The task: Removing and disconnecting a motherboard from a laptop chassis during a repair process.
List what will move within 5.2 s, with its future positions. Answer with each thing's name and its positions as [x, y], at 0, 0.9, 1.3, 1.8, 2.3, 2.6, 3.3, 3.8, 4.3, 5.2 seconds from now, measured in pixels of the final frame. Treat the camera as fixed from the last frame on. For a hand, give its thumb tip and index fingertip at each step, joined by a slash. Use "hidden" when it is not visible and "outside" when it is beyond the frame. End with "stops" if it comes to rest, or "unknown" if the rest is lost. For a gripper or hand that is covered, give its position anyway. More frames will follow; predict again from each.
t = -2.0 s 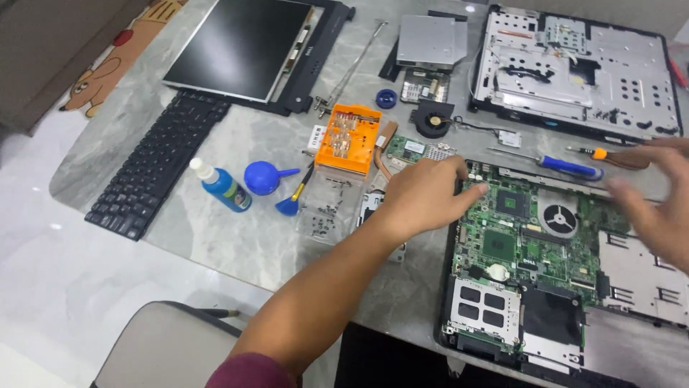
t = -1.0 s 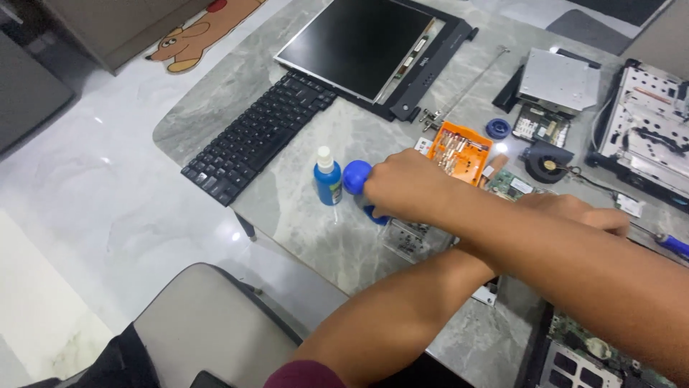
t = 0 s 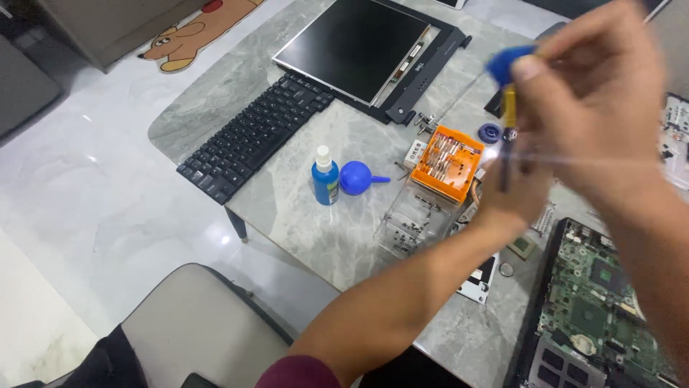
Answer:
blue-bristled fan brush: [509, 108] [495, 120] [486, 122] [588, 124] outside outside outside outside [649, 238] [659, 241]
blue rubber air blower bulb: [356, 178] [353, 176] [376, 141] [637, 194] outside [673, 306] [634, 267] [587, 206] [568, 206] [567, 208]
left hand: [541, 165]/[557, 170] [504, 129]/[502, 127] [494, 130]/[494, 128] [568, 159]/[570, 126] [680, 282]/outside [678, 359]/outside [654, 305]/[657, 246] [620, 232]/[608, 187] [599, 228]/[584, 192] [593, 217]/[593, 188]
right hand: [513, 66]/[545, 52] [369, 194]/[356, 159] [367, 167]/[369, 125] [631, 190]/[613, 164] outside [687, 345]/outside outside outside [672, 240]/[668, 228] [688, 240]/[676, 228]

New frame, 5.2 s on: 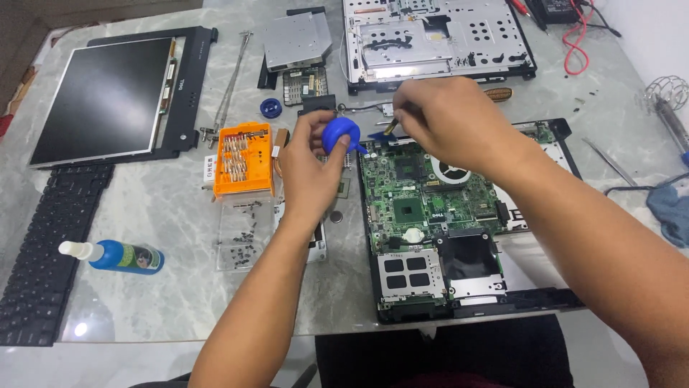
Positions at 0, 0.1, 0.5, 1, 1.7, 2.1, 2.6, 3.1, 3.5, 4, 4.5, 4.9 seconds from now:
blue-bristled fan brush: [392, 126] [388, 130] [403, 140] [415, 140] [407, 159] [412, 160] [430, 156] [441, 165] [439, 163] [461, 153] [476, 152] [475, 157]
blue rubber air blower bulb: [340, 136] [339, 132] [337, 133] [341, 139] [353, 148] [355, 142] [368, 135] [370, 142] [384, 144] [401, 139] [423, 144] [423, 145]
left hand: [345, 137]/[328, 114] [347, 137]/[327, 108] [342, 137]/[327, 114] [348, 141]/[332, 117] [363, 153]/[347, 127] [366, 148]/[353, 123] [377, 144]/[364, 118] [380, 144]/[368, 120] [394, 152]/[384, 126] [409, 154]/[407, 122] [429, 159]/[429, 131] [431, 160]/[427, 134]
right hand: [403, 114]/[396, 109] [401, 117]/[394, 112] [411, 124]/[408, 118] [428, 137]/[425, 131] [430, 172]/[426, 170] [429, 177]/[427, 175] [448, 179]/[446, 174] [454, 177]/[453, 172] [460, 177]/[456, 170] [482, 160]/[480, 158] [492, 165]/[492, 163] [489, 167]/[490, 166]

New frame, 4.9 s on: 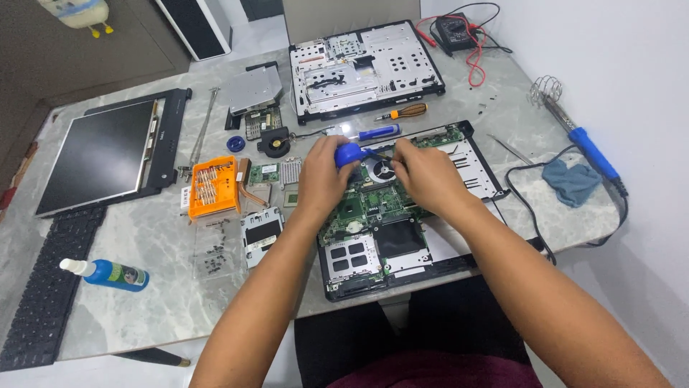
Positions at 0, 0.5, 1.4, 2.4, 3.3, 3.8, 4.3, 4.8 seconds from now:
blue-bristled fan brush: [388, 158] [390, 160] [421, 146] [451, 141] [472, 131] [474, 128] [471, 118] [473, 122]
blue rubber air blower bulb: [349, 155] [356, 154] [383, 146] [410, 138] [426, 131] [438, 124] [453, 114] [454, 113]
left hand: [358, 166]/[349, 146] [363, 166]/[357, 144] [388, 157]/[382, 135] [414, 148]/[411, 124] [428, 140]/[429, 118] [437, 131]/[443, 114] [447, 127]/[454, 104] [451, 125]/[455, 101]
right hand: [399, 164]/[401, 164] [402, 167]/[402, 167] [433, 155]/[434, 153] [466, 147]/[465, 145] [488, 133]/[488, 133] [489, 118]/[489, 119] [479, 103]/[473, 101] [478, 107]/[474, 106]

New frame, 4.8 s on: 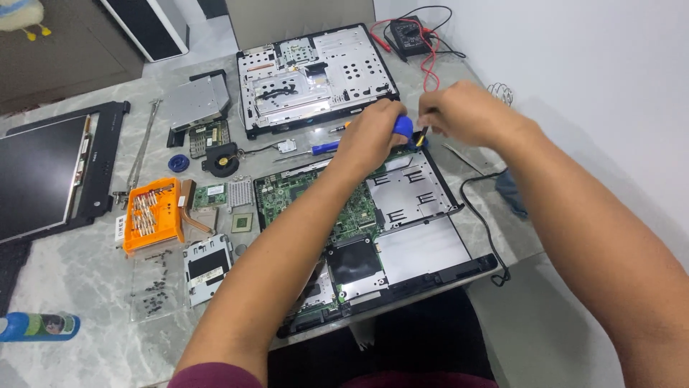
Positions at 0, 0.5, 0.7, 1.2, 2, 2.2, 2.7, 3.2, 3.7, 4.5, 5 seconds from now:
blue-bristled fan brush: [423, 135] [431, 122] [420, 134] [392, 155] [379, 151] [367, 151] [364, 154] [375, 157] [396, 150] [377, 155] [404, 155]
blue rubber air blower bulb: [403, 127] [391, 121] [361, 117] [269, 166] [325, 163] [323, 159] [325, 157] [326, 159] [326, 155] [330, 155] [336, 156]
left hand: [400, 139]/[403, 115] [395, 131]/[392, 118] [373, 132]/[362, 103] [285, 170]/[271, 145] [334, 173]/[327, 151] [333, 168]/[326, 149] [336, 172]/[327, 147] [336, 168]/[328, 146] [336, 162]/[330, 144] [339, 159]/[336, 142] [344, 161]/[340, 144]
right hand: [427, 120]/[424, 118] [434, 107]/[437, 109] [428, 118]/[430, 119] [392, 134]/[397, 134] [381, 131]/[381, 131] [371, 126]/[372, 127] [370, 135]/[369, 135] [379, 133]/[381, 133] [391, 133]/[399, 130] [386, 134]/[387, 136] [404, 133]/[408, 134]

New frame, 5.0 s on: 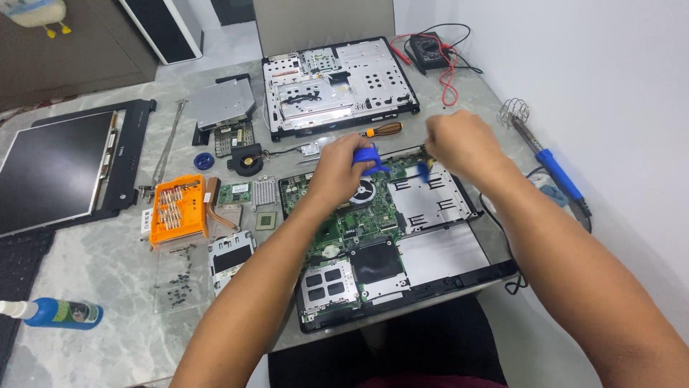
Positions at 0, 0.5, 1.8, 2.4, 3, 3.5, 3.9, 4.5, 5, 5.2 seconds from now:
blue-bristled fan brush: [431, 162] [418, 163] [437, 181] [418, 200] [445, 188] [467, 178] [367, 178] [301, 188] [312, 189] [292, 196]
blue rubber air blower bulb: [366, 160] [365, 159] [356, 184] [380, 191] [404, 200] [383, 183] [297, 182] [253, 190] [251, 191] [260, 195]
left hand: [373, 165]/[370, 149] [375, 164]/[370, 149] [365, 189]/[361, 172] [386, 198]/[380, 175] [410, 204]/[409, 186] [389, 189]/[381, 166] [300, 185]/[291, 160] [259, 195]/[253, 169] [259, 194]/[251, 181] [267, 203]/[256, 183]
right hand: [433, 141]/[435, 142] [425, 141]/[427, 143] [437, 166]/[438, 164] [431, 177]/[431, 179] [480, 173]/[479, 170] [474, 167]/[473, 165] [390, 168]/[387, 165] [310, 172]/[307, 171] [307, 169]/[309, 167] [301, 184]/[300, 183]

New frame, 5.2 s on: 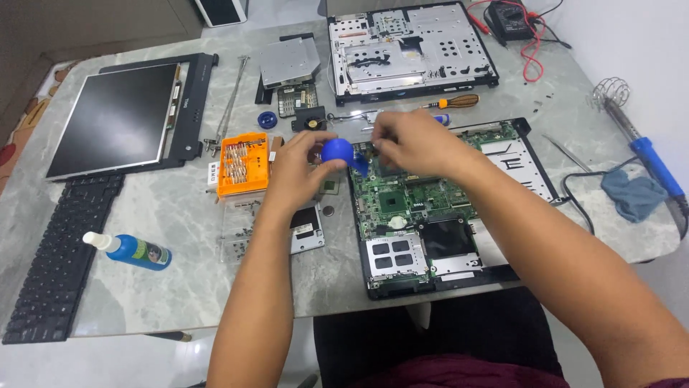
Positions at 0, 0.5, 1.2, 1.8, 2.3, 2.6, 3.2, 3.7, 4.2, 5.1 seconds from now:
blue-bristled fan brush: [369, 157] [370, 164] [390, 165] [391, 188] [416, 194] [405, 209] [434, 210] [455, 235] [487, 231] [478, 253]
blue rubber air blower bulb: [337, 153] [339, 161] [345, 164] [342, 170] [352, 178] [357, 191] [383, 195] [431, 211] [439, 235] [421, 245]
left hand: [345, 162]/[334, 140] [345, 166]/[338, 144] [349, 174]/[345, 147] [349, 175]/[346, 153] [360, 186]/[359, 161] [367, 196]/[368, 172] [382, 207]/[385, 175] [427, 223]/[432, 196] [437, 244]/[452, 220] [419, 256]/[434, 232]
right hand: [382, 144]/[378, 144] [384, 152]/[383, 155] [393, 151]/[391, 149] [398, 169]/[396, 167] [416, 177]/[416, 178] [417, 192]/[414, 194] [449, 196]/[445, 198] [480, 227]/[471, 227] [499, 226]/[500, 230] [500, 244]/[495, 246]

